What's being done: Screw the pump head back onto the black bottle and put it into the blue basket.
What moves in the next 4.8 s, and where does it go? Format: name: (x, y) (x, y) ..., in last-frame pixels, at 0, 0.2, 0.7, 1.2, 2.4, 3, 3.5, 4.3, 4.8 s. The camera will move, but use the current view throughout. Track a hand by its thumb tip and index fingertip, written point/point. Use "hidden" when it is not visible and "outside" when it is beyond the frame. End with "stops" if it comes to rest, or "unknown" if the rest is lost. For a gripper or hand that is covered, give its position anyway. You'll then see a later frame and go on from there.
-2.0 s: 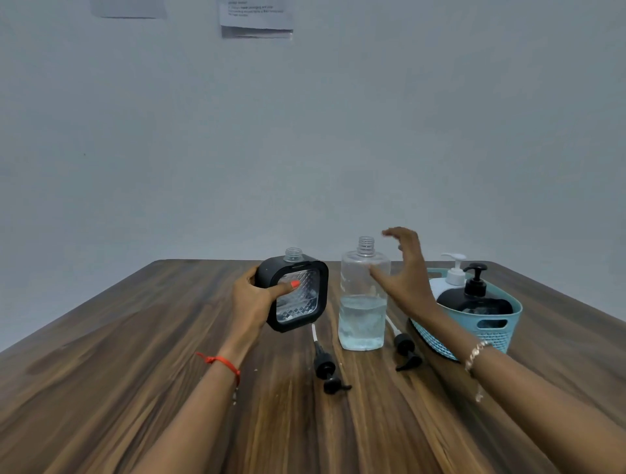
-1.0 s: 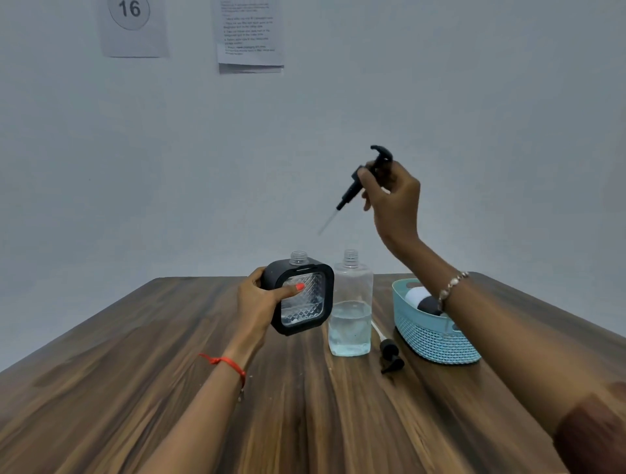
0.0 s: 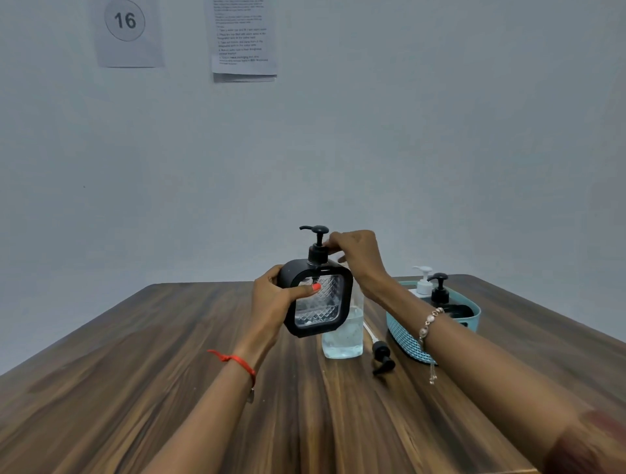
black square dispenser bottle: (317, 297) (320, 297) (320, 297) (322, 295) (396, 249) (409, 240) (410, 269) (410, 284) (408, 287)
black pump head with short tube: (318, 250) (319, 249) (320, 251) (322, 250) (401, 207) (411, 211) (411, 240) (415, 271) (414, 275)
left hand: (318, 289)/(303, 270) (321, 289)/(307, 271) (320, 290)/(307, 271) (322, 287)/(311, 269) (402, 239)/(380, 222) (398, 231)/(399, 222) (402, 257)/(400, 253) (401, 290)/(406, 287) (399, 287)/(398, 284)
right hand: (328, 238)/(330, 255) (330, 252)/(318, 242) (327, 247)/(323, 248) (315, 257)/(313, 253) (417, 238)/(405, 216) (424, 235)/(420, 216) (425, 264)/(419, 247) (444, 290)/(429, 287) (445, 285)/(437, 285)

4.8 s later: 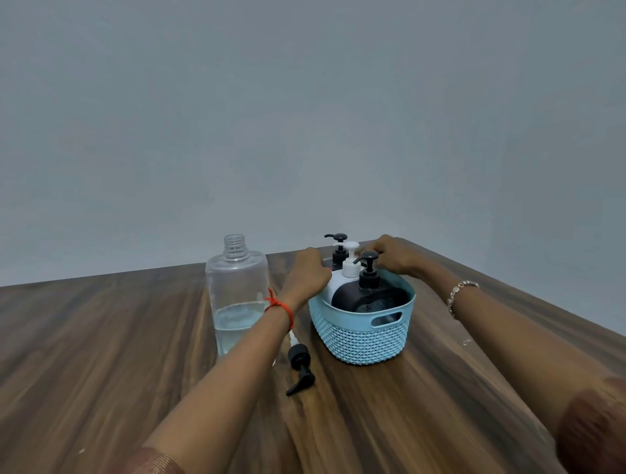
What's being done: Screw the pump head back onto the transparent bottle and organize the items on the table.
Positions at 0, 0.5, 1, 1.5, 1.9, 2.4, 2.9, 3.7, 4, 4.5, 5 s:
black square dispenser bottle: (333, 268) (320, 276) stops
black pump head with long tube: (298, 356) (298, 356) (298, 364) (303, 160) (299, 60) (271, 92) (236, 211) (232, 235) stops
tall transparent bottle: (240, 300) (240, 300) (240, 300) (241, 314) stops
left hand: (322, 271)/(318, 269) (287, 201)/(280, 187) (237, 301)/(194, 270) (236, 293)/(198, 263) (242, 292)/(228, 264) (242, 291)/(229, 262) (247, 286)/(229, 260) stops
right hand: (376, 261)/(367, 261) (316, 211)/(300, 184) (292, 373)/(283, 371) (292, 158)/(286, 159) (292, 44)/(285, 68) (262, 81)/(257, 100) (222, 208)/(229, 208) (227, 226)/(246, 229) (224, 243)/(237, 234) (216, 234)/(240, 235) (223, 241)/(228, 233)

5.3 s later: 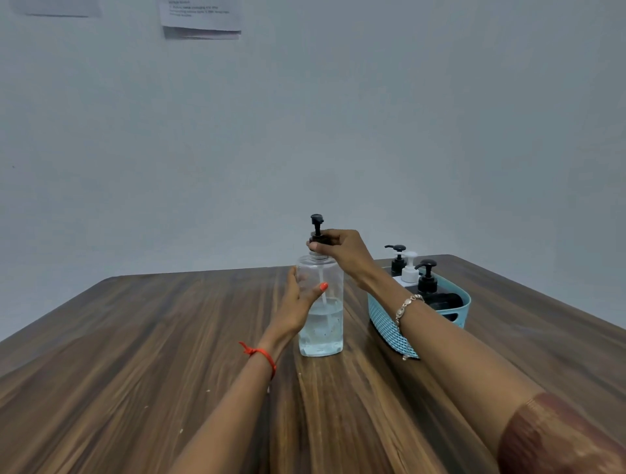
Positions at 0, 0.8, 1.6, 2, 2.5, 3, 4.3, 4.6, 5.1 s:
black pump head with long tube: (318, 241) (317, 243) (318, 243) (317, 243) (321, 241) (349, 124) (404, 211) stops
tall transparent bottle: (321, 304) (321, 303) (321, 305) (319, 304) (321, 301) (354, 189) (403, 243) stops
left hand: (328, 281)/(308, 261) (341, 300)/(299, 263) (342, 301)/(299, 265) (332, 310)/(300, 280) (316, 307)/(317, 292) (349, 192)/(342, 198) (397, 248)/(398, 241) (396, 243)/(386, 237) (378, 251)/(367, 250)
right hand: (309, 247)/(311, 238) (308, 246)/(313, 239) (300, 245)/(317, 239) (320, 289)/(334, 272) (330, 308)/(340, 284) (364, 193)/(364, 182) (411, 250)/(413, 237) (407, 252)/(406, 252) (438, 256)/(425, 265)

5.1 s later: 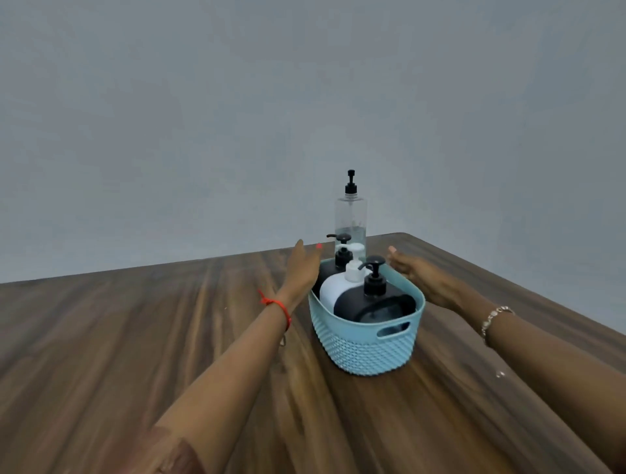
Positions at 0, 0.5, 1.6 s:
black square dispenser bottle: (330, 272) (330, 272) (224, 305)
black pump head with short tube: (343, 253) (343, 253) (190, 270)
light blue woven basket: (366, 331) (357, 323) (213, 370)
left hand: (318, 242)/(307, 239) (311, 313)/(324, 306) (125, 364)/(160, 373)
right hand: (387, 246)/(374, 253) (396, 290)/(380, 294) (260, 331)/(245, 337)

